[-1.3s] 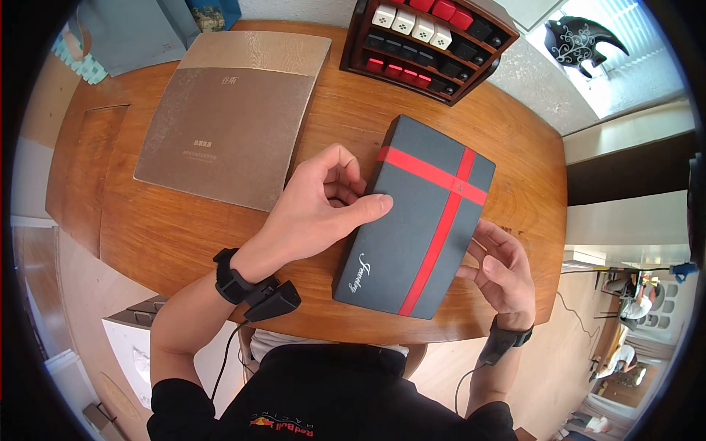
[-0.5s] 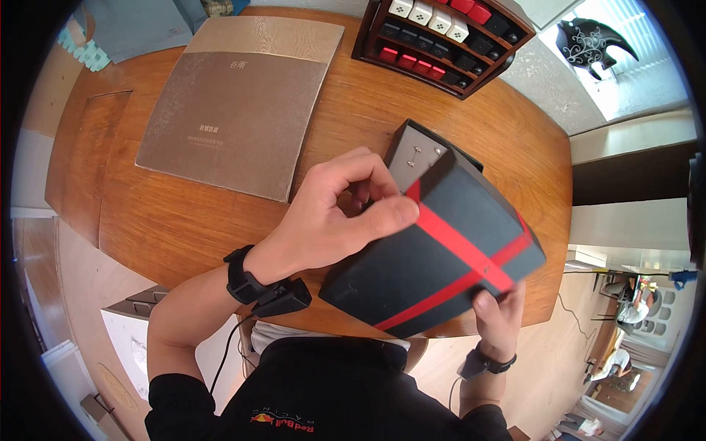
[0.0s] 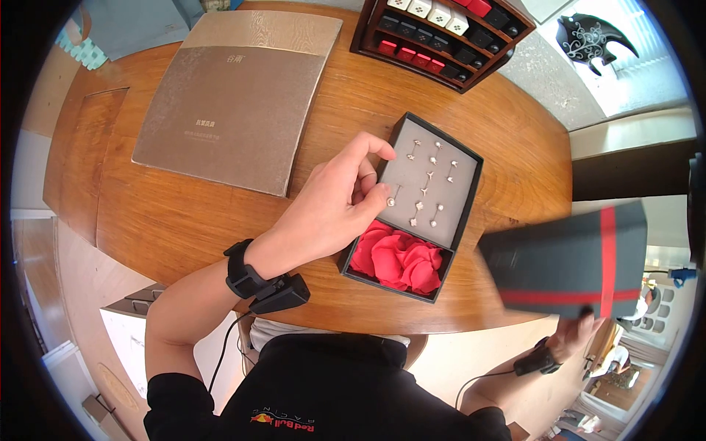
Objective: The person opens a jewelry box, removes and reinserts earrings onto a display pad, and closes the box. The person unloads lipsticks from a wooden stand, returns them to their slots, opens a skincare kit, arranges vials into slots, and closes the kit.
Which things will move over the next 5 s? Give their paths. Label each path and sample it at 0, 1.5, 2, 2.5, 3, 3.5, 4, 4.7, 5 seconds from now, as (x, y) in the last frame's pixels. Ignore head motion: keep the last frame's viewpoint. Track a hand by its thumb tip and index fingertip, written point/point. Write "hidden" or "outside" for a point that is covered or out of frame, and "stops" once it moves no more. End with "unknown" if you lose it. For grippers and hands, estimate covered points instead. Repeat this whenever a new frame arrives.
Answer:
black box lid with red ribbon: (568, 262) (528, 150) stops
black jewelry box base with gray display pad: (414, 207) (423, 239) (424, 247) (412, 238) (414, 235) (411, 233) (408, 225) stops
bunch of red fabric petals: (395, 259) (395, 259) (395, 259) (395, 259) (395, 259) (455, 240) (513, 182) (520, 192) (509, 212)
left hand: (384, 192)/(387, 163) (393, 190)/(396, 170) (391, 199)/(398, 184) (383, 182)/(396, 174) (386, 176)/(391, 169) (385, 177)/(388, 173) (379, 166)/(384, 163) stops
right hand: (580, 325)/(598, 290) (473, 228)/(465, 182) (454, 205)/(450, 189) (471, 206)/(472, 191) (463, 240)/(472, 211) (458, 249)/(454, 236) (520, 180)/(521, 168) (524, 180)/(523, 184) (508, 196)/(517, 206)

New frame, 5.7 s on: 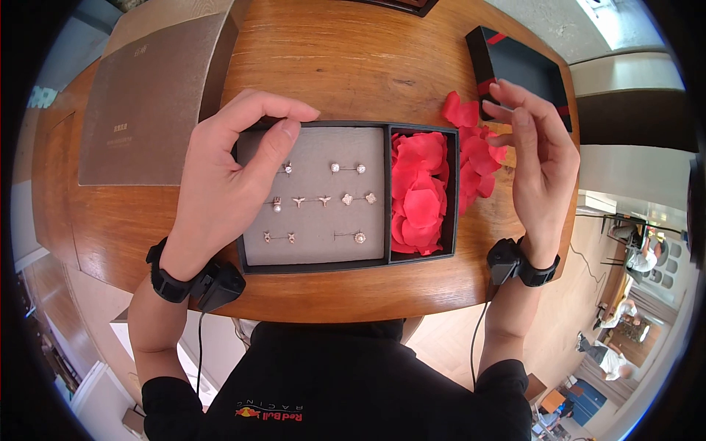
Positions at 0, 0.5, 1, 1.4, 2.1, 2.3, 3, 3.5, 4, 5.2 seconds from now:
black jewelry box base with gray display pad: (347, 196) (348, 195) (346, 196) (346, 196) (349, 203) (349, 203) (348, 216) (350, 224) (355, 222) (354, 247)
small bunch of red fabric petals: (420, 198) (413, 197) (503, 135) (501, 155) hidden hidden hidden hidden hidden hidden
pair of round pearl stud earrings: (347, 168) (347, 168) (347, 168) (347, 168) (347, 168) (347, 168) (347, 168) (359, 201) (373, 184) (366, 147)
crystal stud earring: (288, 168) (288, 168) (288, 168) (288, 168) (288, 168) (288, 168) (288, 168) (288, 168) (316, 200) (314, 148)
left hand: (290, 124)/(304, 118) (293, 126)/(304, 121) (294, 130)/(303, 124) (293, 129)/(302, 123) (298, 145)/(319, 126) (299, 154)/(320, 133) (304, 175)/(315, 157) (302, 203)/(307, 190) (298, 208)/(295, 196) (307, 162)/(299, 160)
right hand: (517, 108)/(505, 82) (421, 215)/(411, 166) (496, 127)/(502, 126) (492, 139)/(521, 154) (422, 205)/(414, 170) (423, 211)/(401, 175) (407, 214)/(388, 182) (385, 199)/(376, 190) (396, 185)/(390, 168) (392, 191)/(382, 176)

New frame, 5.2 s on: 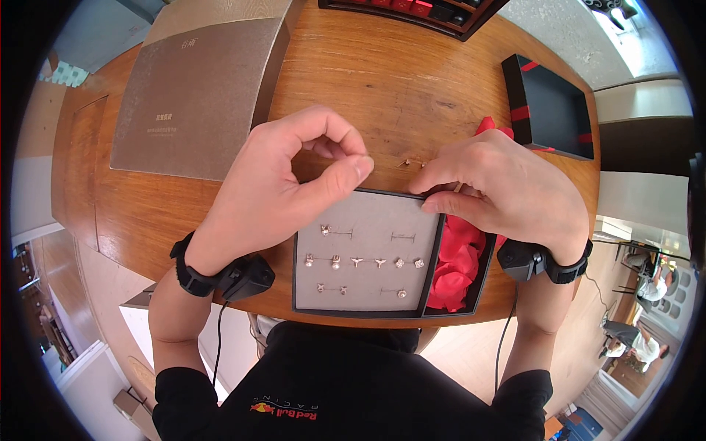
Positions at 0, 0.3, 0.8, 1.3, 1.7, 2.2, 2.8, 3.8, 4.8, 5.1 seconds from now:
crystal stud earring: (324, 229) (324, 229) (324, 229) (326, 227) (327, 226) (342, 182) (370, 179) stops
clover stud earring: (418, 262) (418, 262) (418, 262) (418, 262) (418, 262) (418, 262) (418, 262) (399, 258) (408, 172) (408, 172)
left hand: (361, 173)/(353, 171) (367, 164)/(356, 166) (354, 161)/(361, 159) (349, 201)/(346, 186) (311, 233)/(313, 223) (323, 194)/(320, 186) (340, 159)/(337, 155) (342, 167)/(338, 163) stops
right hand: (433, 207)/(424, 192) (433, 202)/(424, 190) (431, 202)/(421, 190) (439, 203)/(429, 186) (438, 202)/(429, 186) (435, 203)/(427, 185) (437, 203)/(427, 183) (436, 268)/(434, 264) (440, 156)/(429, 148) (412, 251)/(399, 234)

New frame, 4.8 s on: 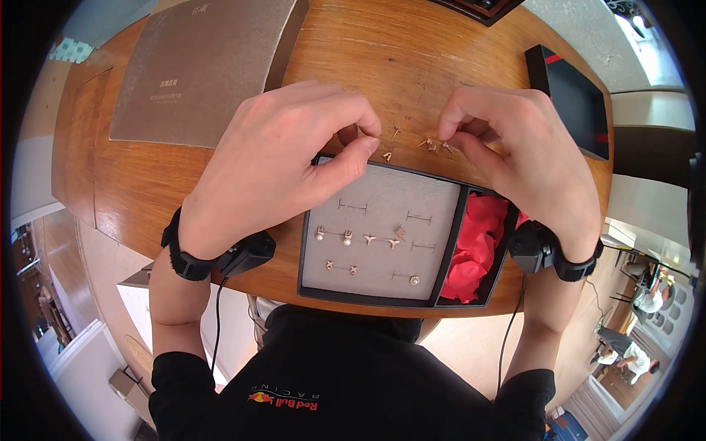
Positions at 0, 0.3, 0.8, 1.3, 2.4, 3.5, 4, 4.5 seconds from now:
clover stud earring: (400, 233) (400, 233) (421, 228) (442, 145) (440, 130) stops
pair of whale-tail stud earrings: (382, 240) (382, 240) (382, 240) (382, 240) (380, 240) (364, 242) (375, 245) (439, 140)
right hand: (463, 137)/(453, 127) (429, 236)/(419, 216) (439, 231)/(432, 224) (463, 140)/(449, 129) (414, 250)/(417, 238) (397, 253)/(389, 239) (395, 247)/(394, 237) (455, 139)/(456, 129)

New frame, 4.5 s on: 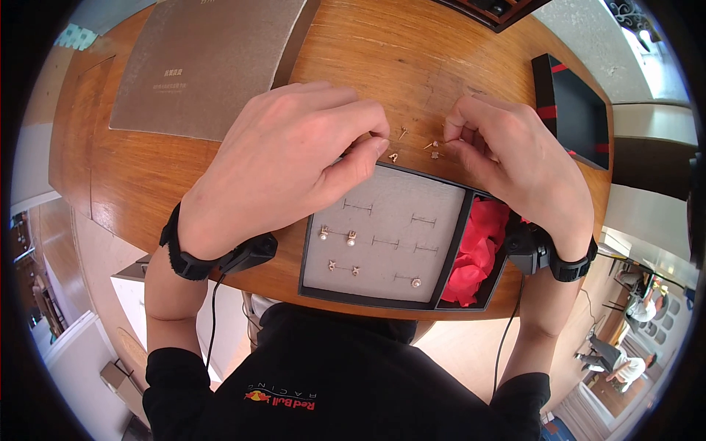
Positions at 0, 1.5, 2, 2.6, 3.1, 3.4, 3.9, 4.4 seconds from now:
pair of gold and pearl earrings: (338, 236) (340, 235) (326, 238) (332, 246) (367, 247) (443, 135) (423, 126) (421, 125)
right hand: (461, 143)/(463, 133) (380, 249)/(367, 232) (353, 246)/(336, 228) (361, 260)/(347, 240) (390, 259)/(376, 244) (456, 150)/(453, 131) (439, 138)/(437, 123) (456, 248)/(453, 228)

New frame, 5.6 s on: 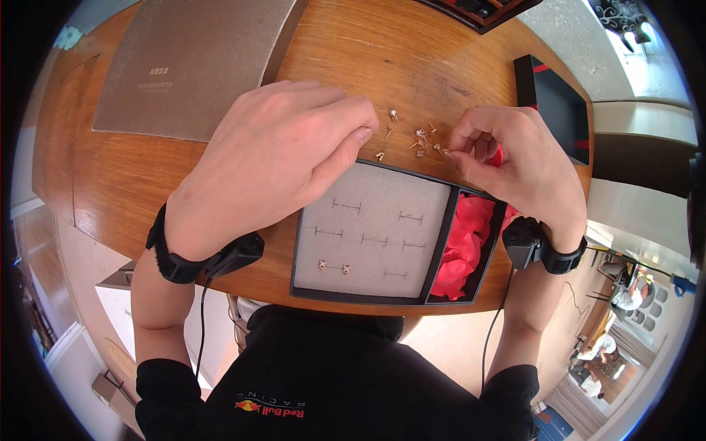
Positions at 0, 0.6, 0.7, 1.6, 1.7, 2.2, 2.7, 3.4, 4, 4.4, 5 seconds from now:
pair of X-shaped stud earrings: (333, 267) (333, 267) (333, 267) (332, 265) (320, 270) (326, 267) (334, 270) (392, 242) (411, 128) stops
left hand: (351, 133)/(352, 130) (349, 133)/(350, 130) (349, 134)/(349, 131) (352, 136)/(347, 129) (352, 135)/(346, 130) (355, 135)/(346, 130) (357, 134)/(344, 130) (354, 135)/(347, 131) (353, 134)/(348, 132) (356, 137)/(346, 132) (366, 177)/(350, 157)
right hand: (462, 157)/(463, 148) (456, 148)/(456, 143) (452, 142)/(452, 136) (372, 274)/(359, 262) (360, 291)/(336, 276) (363, 287)/(343, 266) (363, 293)/(352, 275) (411, 236)/(403, 233) (431, 126)/(421, 116) (482, 154)/(478, 140) (474, 198)/(480, 188)

